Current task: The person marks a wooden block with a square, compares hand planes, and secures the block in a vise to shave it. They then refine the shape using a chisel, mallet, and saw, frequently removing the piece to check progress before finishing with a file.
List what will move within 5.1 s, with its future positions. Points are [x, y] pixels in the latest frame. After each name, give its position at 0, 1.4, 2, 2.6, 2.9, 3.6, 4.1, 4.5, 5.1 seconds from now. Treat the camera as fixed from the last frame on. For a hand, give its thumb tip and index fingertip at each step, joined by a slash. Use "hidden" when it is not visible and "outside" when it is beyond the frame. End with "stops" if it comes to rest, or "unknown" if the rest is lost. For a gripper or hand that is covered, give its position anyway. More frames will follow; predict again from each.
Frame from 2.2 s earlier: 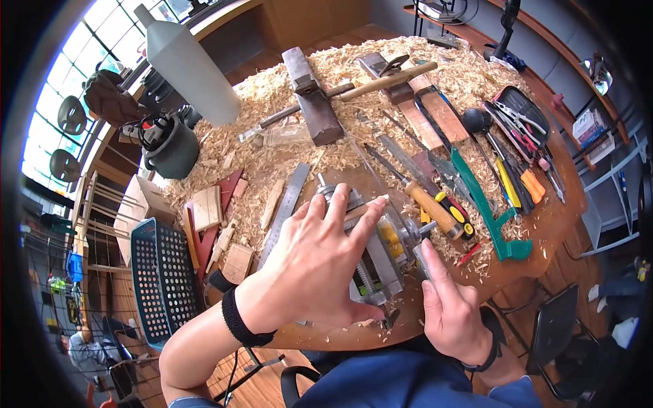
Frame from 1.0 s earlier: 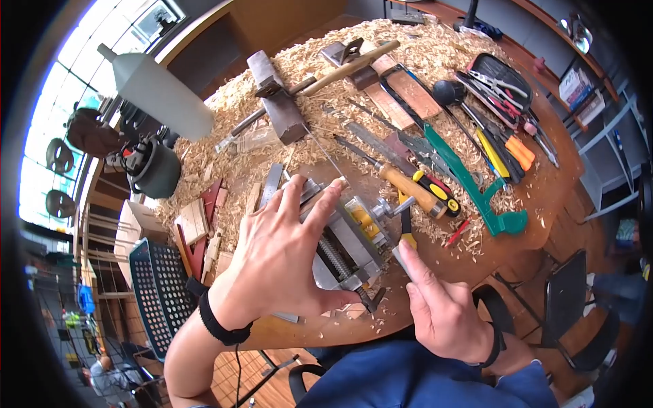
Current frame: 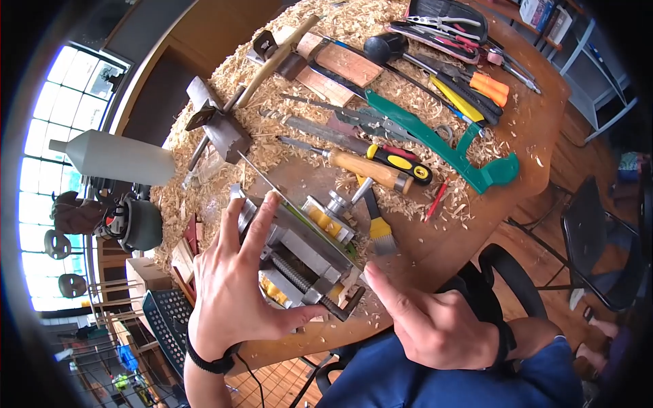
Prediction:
flat metal file: [316, 228] [293, 203] [313, 217] [311, 216] [310, 217] [310, 220] [322, 227] [294, 205] [286, 202]
small metal vise: [301, 255] [298, 256] [299, 254] [299, 253] [297, 253] [292, 253] [283, 260] stops
left hand: [311, 310]/[269, 198] [314, 313]/[272, 198] [313, 313]/[270, 199] [311, 310]/[272, 198] [312, 310]/[271, 200] [305, 304]/[266, 194] [299, 302]/[253, 198] stops
right hand: [396, 311]/[373, 261] [371, 287]/[346, 235] [393, 303]/[368, 259] [390, 303]/[368, 258] [389, 303]/[367, 257] [379, 291]/[353, 241] [378, 287]/[354, 244] [339, 252]/[311, 205] [333, 248]/[305, 200]

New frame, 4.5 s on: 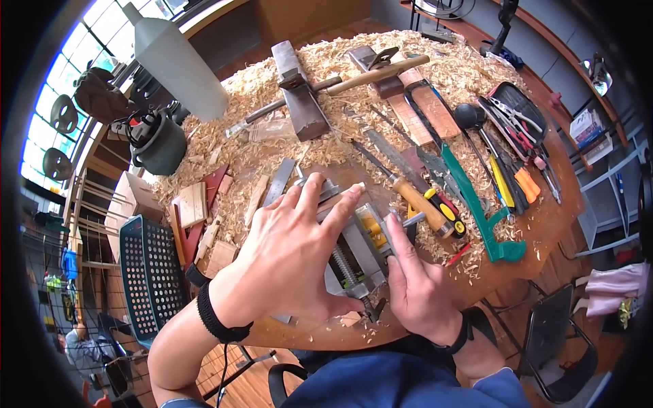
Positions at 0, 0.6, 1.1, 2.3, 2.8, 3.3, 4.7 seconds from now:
flat metal file: [377, 209] [372, 204] [385, 226] [400, 241] [392, 227] [384, 207] [389, 215]
small metal vise: [353, 252] [353, 252] [352, 254] [359, 252] [363, 246] stops
left hand: [341, 294]/[352, 184] [342, 294]/[355, 185] [342, 296]/[353, 189] [343, 295]/[358, 188] [348, 297]/[366, 185] [350, 299]/[370, 189] [354, 301]/[362, 182]
right hand: [394, 264]/[397, 217] [391, 259]/[394, 211] [404, 287]/[409, 240] [426, 301]/[430, 258] [418, 305]/[424, 261] [399, 274]/[410, 220] [418, 303]/[421, 255]

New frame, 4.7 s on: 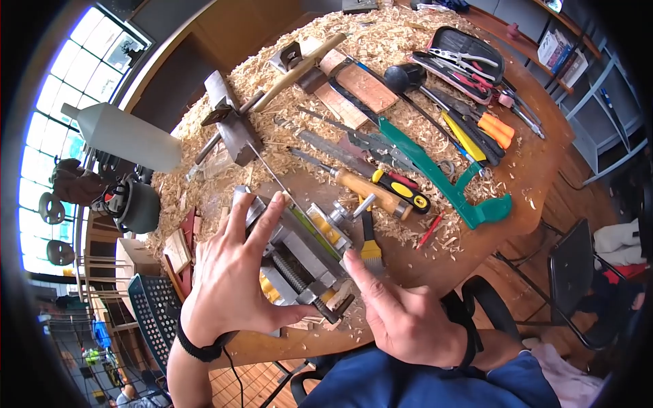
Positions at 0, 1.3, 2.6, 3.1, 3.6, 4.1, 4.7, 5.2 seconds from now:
flat metal file: [311, 221] [295, 201] [339, 252] [323, 235] [328, 238] [296, 195] [297, 200] [317, 229]
small metal vise: [299, 257] [296, 257] [298, 260] [296, 261] [290, 251] [298, 250] [294, 252] [285, 248]
left hand: [306, 311]/[277, 198] [301, 308]/[280, 199] [303, 312]/[280, 201] [305, 311]/[279, 201] [299, 300]/[273, 191] [298, 303]/[280, 193] [297, 304]/[275, 194] [288, 294]/[266, 187]
right hand: [374, 302]/[354, 255] [351, 273]/[331, 224] [386, 313]/[372, 273] [369, 295]/[357, 250] [384, 305]/[369, 258] [347, 270]/[326, 213] [355, 279]/[337, 229] [376, 292]/[360, 244]

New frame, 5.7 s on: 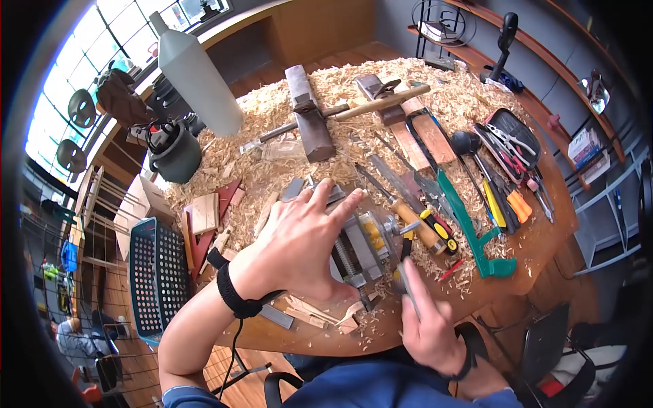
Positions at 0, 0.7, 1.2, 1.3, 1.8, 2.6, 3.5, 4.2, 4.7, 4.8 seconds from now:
flat metal file: [390, 243] [397, 228] [389, 227] [390, 232] [387, 234] [385, 224] [385, 227] [391, 244] [393, 239] [386, 221]
left hand: [343, 289]/[354, 191] [344, 292]/[361, 195] [346, 296]/[366, 199] stops
right hand: [405, 298]/[415, 256] [410, 286]/[420, 242] [402, 299]/[409, 256] [403, 301]/[410, 259] [398, 304]/[407, 262] [393, 282]/[402, 239] [392, 275]/[399, 232] [407, 300]/[414, 259] [407, 296]/[416, 255] [395, 273]/[401, 229]

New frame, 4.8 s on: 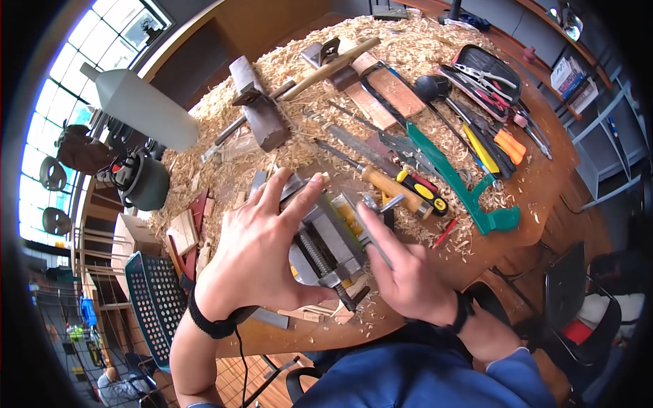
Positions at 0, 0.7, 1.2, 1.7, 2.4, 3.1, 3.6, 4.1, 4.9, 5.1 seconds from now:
flat metal file: [347, 199] [373, 242] [363, 208] [351, 203] [342, 184] [370, 226] [372, 242] [348, 188] [356, 214] [360, 213]
left hand: [319, 291]/[316, 179] [319, 291]/[321, 183] [321, 292]/[327, 183] [325, 295]/[329, 183] [327, 294]/[332, 181] [327, 295]/[330, 182] [328, 294]/[333, 181] [327, 291]/[327, 178] stops
right hand: [372, 255]/[366, 203] [407, 302]/[404, 258] [391, 278]/[386, 231] [380, 271]/[380, 217] [373, 263]/[372, 206] [403, 289]/[403, 242] [407, 307]/[403, 265] [381, 262]/[381, 205] [391, 280]/[386, 236] [389, 274]/[389, 226]

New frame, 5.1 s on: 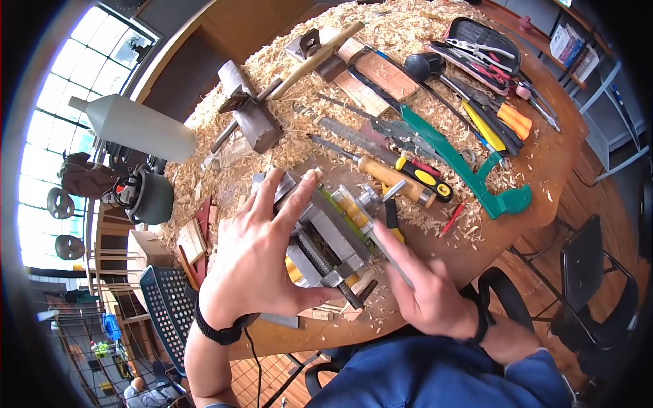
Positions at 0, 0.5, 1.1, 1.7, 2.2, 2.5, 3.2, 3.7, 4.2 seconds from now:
flat metal file: [352, 209] [357, 226] [340, 191] [335, 188] [339, 193] [348, 207] [383, 242] [373, 236] [357, 215]
right hand: [389, 271]/[383, 221] [396, 281]/[390, 234] [382, 252]/[369, 204] [374, 244]/[359, 194] [378, 252]/[365, 202] [381, 262]/[368, 213] [420, 305]/[412, 261] [414, 292]/[405, 249] [400, 272]/[388, 223]

